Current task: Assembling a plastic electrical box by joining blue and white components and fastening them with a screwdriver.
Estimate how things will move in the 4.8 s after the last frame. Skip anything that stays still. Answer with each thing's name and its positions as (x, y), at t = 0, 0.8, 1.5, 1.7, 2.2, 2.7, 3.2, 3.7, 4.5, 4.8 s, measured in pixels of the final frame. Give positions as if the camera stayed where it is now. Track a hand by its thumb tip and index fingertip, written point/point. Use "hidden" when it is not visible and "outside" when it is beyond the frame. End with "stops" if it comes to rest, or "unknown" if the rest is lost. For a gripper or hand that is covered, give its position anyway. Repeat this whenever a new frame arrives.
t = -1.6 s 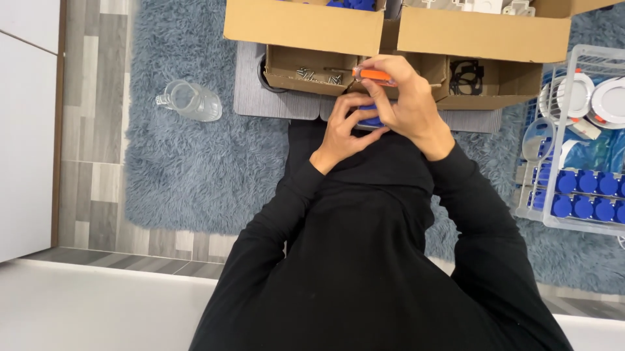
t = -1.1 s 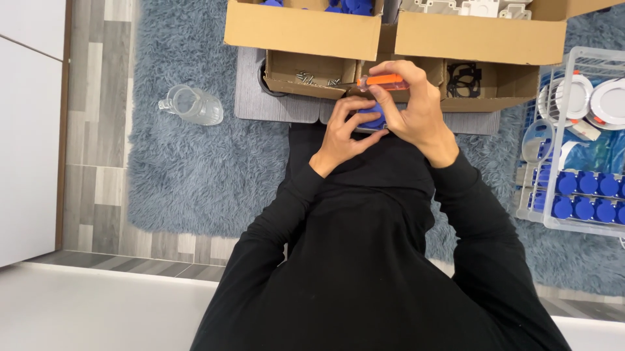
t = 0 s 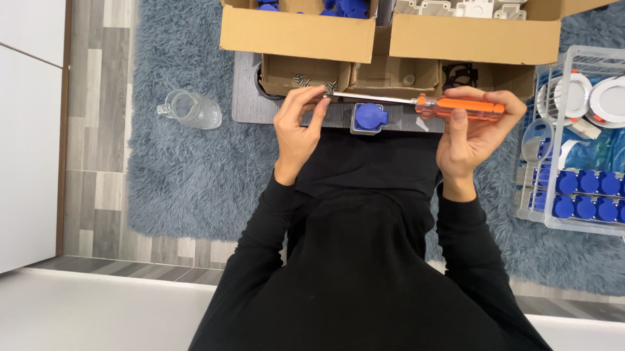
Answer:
orange-handled screwdriver: (425, 103) (427, 109) (436, 111) (438, 113) (457, 110) (457, 107) (443, 103) (426, 101) (419, 104) (420, 104)
small metal screw: (328, 94) (329, 101) (341, 115) (344, 118) (360, 127) (379, 127) (380, 124) (379, 126) stops
left hand: (328, 102)/(324, 88) (326, 110)/(326, 101) (336, 121)/(336, 118) (340, 124)/(339, 121) (357, 133)/(356, 129) (376, 138)/(374, 113) (377, 131)/(372, 110) (375, 132)/(370, 111) stops
right hand: (457, 108)/(490, 99) (461, 112)/(494, 103) (462, 116)/(508, 98) (459, 116)/(508, 96) (471, 106)/(554, 73) (468, 106)/(541, 69) (447, 103)/(506, 63) (431, 112)/(460, 62) (424, 120)/(436, 61) (403, 107)/(432, 63)

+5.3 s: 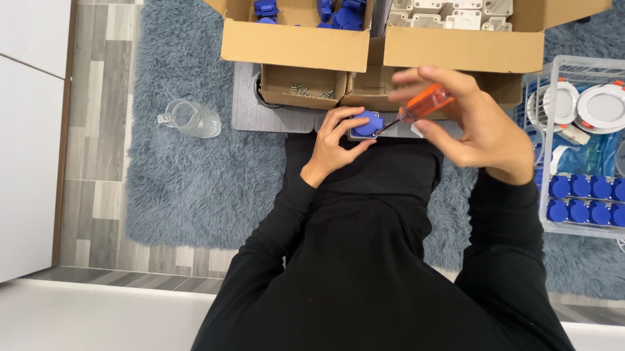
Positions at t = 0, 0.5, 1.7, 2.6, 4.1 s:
right hand: (417, 127)/(420, 73) (394, 107)/(425, 71) (384, 106)/(414, 70) (379, 108)/(415, 69) (412, 126)/(409, 81)

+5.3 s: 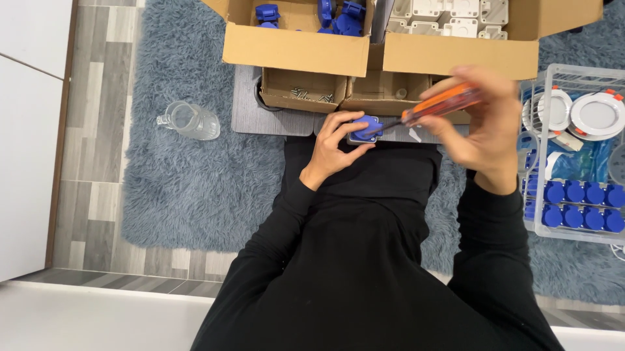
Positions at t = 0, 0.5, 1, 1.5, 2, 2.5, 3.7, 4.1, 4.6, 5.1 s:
orange-handled screwdriver: (425, 110) (363, 94) (362, 96) (400, 103) (408, 106) (415, 114) (372, 150) (319, 124) (311, 115) (318, 107)
small metal screw: hidden hidden hidden (321, 93) (322, 97) (326, 108) hidden (335, 150) (352, 135) (356, 130)
left hand: (371, 146)/(366, 125) (374, 140)/(370, 121) (373, 139)/(371, 121) (330, 113)/(319, 97) (318, 98)/(322, 87) (323, 110)/(323, 105) (368, 157)/(373, 136) (336, 134)/(301, 88) (327, 118)/(281, 80) (334, 114)/(296, 80)
right hand: (417, 121)/(456, 72) (366, 99)/(388, 77) (367, 100)/(386, 77) (422, 110)/(456, 93) (438, 110)/(472, 97) (448, 116)/(483, 102) (366, 160)/(393, 117) (366, 145)/(380, 116) (357, 142)/(372, 116) (359, 144)/(375, 118)

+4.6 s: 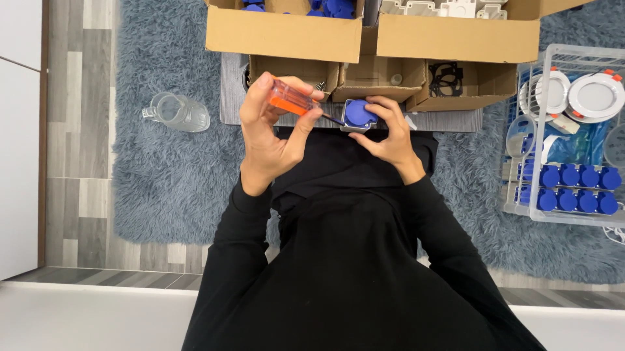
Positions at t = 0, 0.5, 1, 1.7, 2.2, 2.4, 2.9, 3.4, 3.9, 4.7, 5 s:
orange-handled screwdriver: (301, 104) (309, 96) (313, 91) (323, 87) (333, 86) (336, 88) (333, 86) (333, 90) (339, 90) (353, 79) (358, 89)
left hand: (318, 107)/(267, 68) (326, 103)/(283, 67) (332, 100)/(290, 66) (339, 97)/(310, 58) (350, 97)/(332, 55) (351, 98)/(337, 58) (351, 93)/(328, 56) (351, 96)/(326, 63) (356, 99)/(336, 61) (373, 89)/(371, 54) (362, 87)/(377, 59)

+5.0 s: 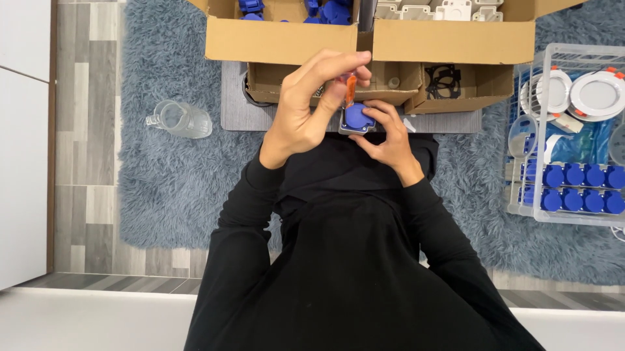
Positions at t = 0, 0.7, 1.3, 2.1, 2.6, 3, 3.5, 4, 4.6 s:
orange-handled screwdriver: (349, 91) (344, 84) (346, 85) (351, 98) (352, 99) (350, 98) (352, 101) (354, 104) (353, 96)
left hand: (354, 88)/(366, 60) (366, 98)/(362, 59) (360, 90)/(363, 58) (367, 107)/(370, 74) (370, 111)/(370, 80) (362, 108)/(367, 72) (368, 111)/(374, 74) (372, 119)/(374, 84) (365, 104)/(371, 74)

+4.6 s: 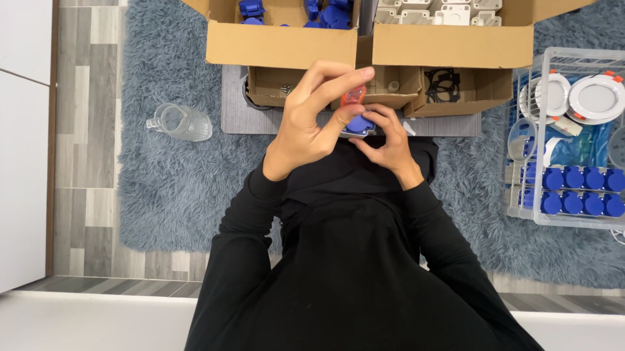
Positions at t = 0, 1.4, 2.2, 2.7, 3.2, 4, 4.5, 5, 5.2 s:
left hand: (364, 106)/(370, 77) (372, 121)/(371, 84) (357, 104)/(372, 74) (368, 110)/(373, 75) (371, 120)/(371, 80) (359, 105)/(371, 76) (361, 107)/(374, 71) (360, 107)/(372, 70) (354, 107)/(371, 72)

